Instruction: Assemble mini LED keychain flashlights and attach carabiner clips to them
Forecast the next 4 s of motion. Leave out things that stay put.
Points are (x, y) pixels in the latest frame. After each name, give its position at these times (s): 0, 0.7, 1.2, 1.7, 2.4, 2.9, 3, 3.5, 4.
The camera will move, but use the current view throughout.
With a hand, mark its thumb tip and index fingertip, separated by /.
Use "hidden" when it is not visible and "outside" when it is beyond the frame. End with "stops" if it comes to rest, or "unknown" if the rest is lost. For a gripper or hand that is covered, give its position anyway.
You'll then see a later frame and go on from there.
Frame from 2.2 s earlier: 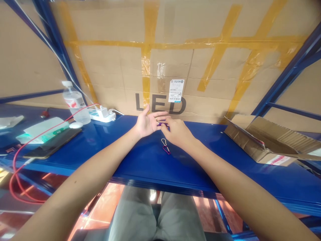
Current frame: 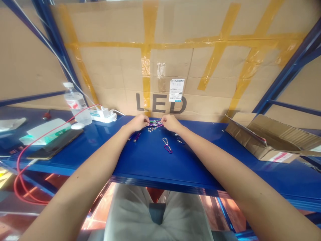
mini flashlight barrel: hidden hidden (137, 136) (138, 136) (152, 119) (152, 127) stops
small silver rod: hidden hidden hidden hidden (166, 121) (164, 125) (164, 125) (162, 126) (161, 126)
left hand: (149, 125)/(150, 125) (150, 127)/(149, 126) (147, 132)/(142, 130) (143, 138)/(144, 136) (156, 121)/(154, 121) (152, 132)/(150, 133) (150, 133)/(150, 133) stops
right hand: (165, 123)/(161, 124) (162, 125)/(159, 126) (172, 119)/(170, 122) (178, 128)/(178, 129) (166, 125)/(165, 125) (166, 129)/(166, 130) stops

